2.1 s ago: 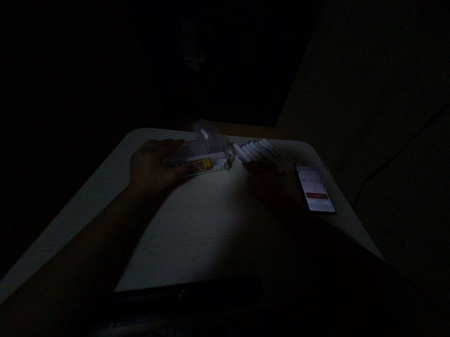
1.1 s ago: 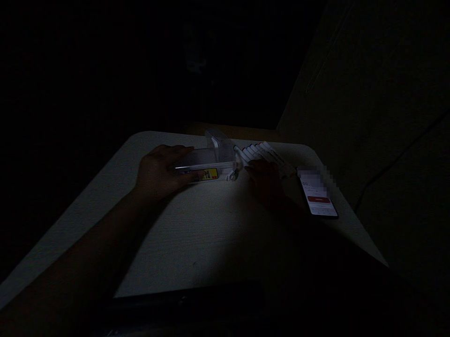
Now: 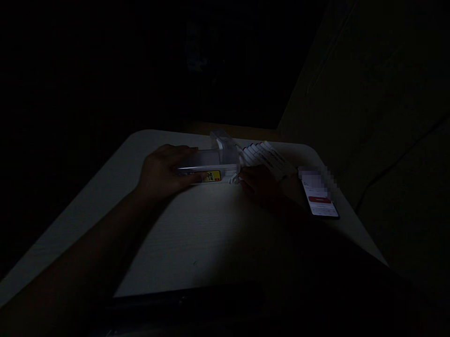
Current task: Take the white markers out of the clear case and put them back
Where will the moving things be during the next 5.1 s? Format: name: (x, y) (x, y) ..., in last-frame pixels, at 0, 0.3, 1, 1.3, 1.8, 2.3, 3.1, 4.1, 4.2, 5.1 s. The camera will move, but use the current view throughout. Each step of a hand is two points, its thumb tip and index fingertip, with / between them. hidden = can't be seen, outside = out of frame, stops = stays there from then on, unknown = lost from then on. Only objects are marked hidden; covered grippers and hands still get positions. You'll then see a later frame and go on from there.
clear plastic marker case: (207, 165) (207, 165) (201, 160) (199, 158) (196, 155) (197, 157) (205, 164) stops
white marker: (214, 168) (216, 167) (247, 167) stops
white marker: hidden hidden hidden hidden hidden hidden (214, 171) (217, 171) (218, 171) (252, 184)
left hand: (204, 175)/(199, 151) (204, 176)/(200, 151) (200, 170)/(191, 146) (198, 167)/(186, 144) (196, 164)/(180, 143) (196, 165)/(182, 144) (203, 176)/(197, 151) stops
right hand: (242, 182)/(236, 175) (244, 183)/(235, 172) (254, 176)/(241, 165) (253, 178)/(244, 167) (245, 182)/(244, 172) unknown

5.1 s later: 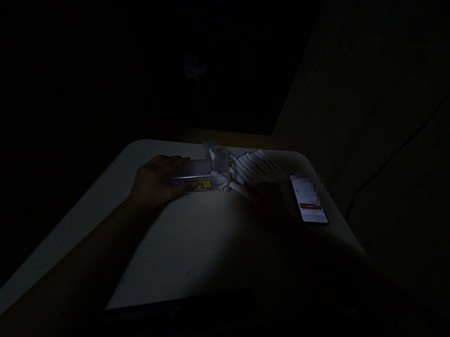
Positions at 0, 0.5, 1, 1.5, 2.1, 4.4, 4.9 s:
clear plastic marker case: (198, 174) (195, 173) (189, 172) stops
white marker: (245, 193) (244, 196) (239, 188) hidden hidden hidden (237, 183)
white marker with pink end: hidden hidden hidden (200, 179) (200, 179) (231, 184) (231, 184)
left hand: (195, 184)/(189, 161) (191, 183)/(184, 159) (185, 182)/(178, 158) stops
right hand: (253, 199)/(245, 186) (257, 218)/(251, 202) (241, 204)/(237, 189) (226, 190)/(225, 178) (226, 184)/(225, 185) unknown

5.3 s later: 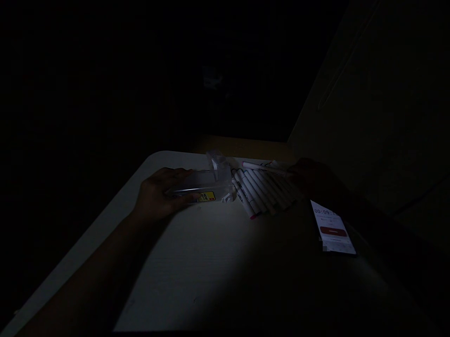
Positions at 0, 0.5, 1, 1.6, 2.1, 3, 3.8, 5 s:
clear plastic marker case: (200, 185) (200, 185) (200, 185) (200, 185) (198, 182) (203, 172) (208, 183) (204, 180)
white marker: (267, 169) (263, 189) stops
white marker with yellow end: hidden hidden hidden hidden (284, 175) (290, 177) (294, 150) (228, 179)
right hand: (289, 175)/(286, 176) (272, 195)/(270, 188) unknown

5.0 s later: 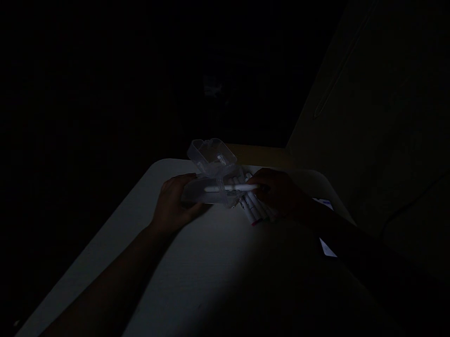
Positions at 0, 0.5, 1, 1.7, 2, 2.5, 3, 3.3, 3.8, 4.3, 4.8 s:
white marker with yellow end: (232, 188) (225, 189) stops
white marker with orange end: (285, 187) (285, 187) (285, 188) (271, 177) (257, 180) (242, 187) (231, 189) (224, 190) stops
white marker: hidden hidden hidden (279, 192) (279, 192) (279, 192) (279, 192) (279, 192) (279, 192) (285, 175) (293, 150)
right hand: (256, 188)/(246, 184) (276, 177)/(270, 175) (285, 185)/(287, 183) (295, 165)/(291, 165) (280, 170)/(276, 168) (263, 188)/(251, 183) (251, 190)/(241, 188) (253, 190)/(243, 184) (286, 178)/(282, 178) unknown

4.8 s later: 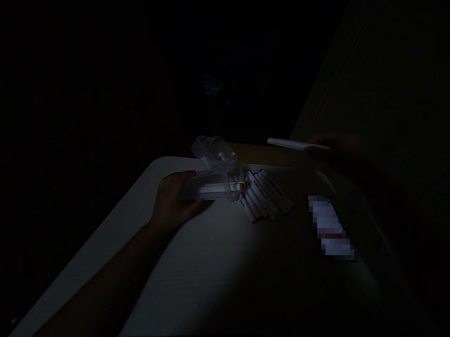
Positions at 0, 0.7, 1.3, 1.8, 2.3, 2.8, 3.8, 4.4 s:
white marker: (297, 145) (267, 174) (243, 187) (230, 188) (223, 189) (218, 192) stops
white marker with blue end: (278, 190) (278, 190) hidden hidden hidden (278, 189) (284, 177) (263, 188)
right hand: (308, 150)/(306, 145) (277, 172)/(271, 169) (263, 192)/(248, 185) (256, 194)/(239, 187) (256, 192)/(241, 189) (275, 183)/(268, 182) (291, 184)/(290, 182) (287, 192)/(280, 191)

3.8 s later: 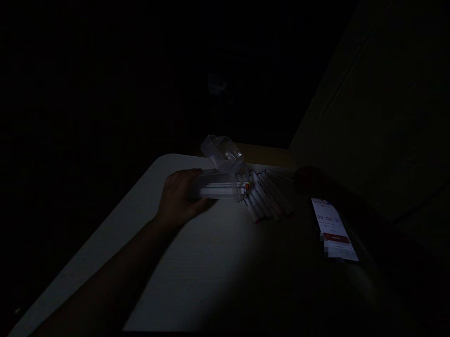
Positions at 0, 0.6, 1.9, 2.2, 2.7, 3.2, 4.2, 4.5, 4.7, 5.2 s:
white marker with blue end: (287, 177) (266, 188) (225, 196) (224, 196) (221, 196) (218, 195) stops
white marker with light blue end: (277, 195) (277, 195) hidden hidden hidden hidden (276, 190) (285, 172) (292, 154) (275, 170)
right hand: (294, 185)/(292, 183) (289, 192)/(282, 191) (247, 207)/(229, 182) (246, 202)/(234, 190) (250, 198)/(240, 194) (241, 199)/(236, 196) (281, 195)/(280, 191) unknown

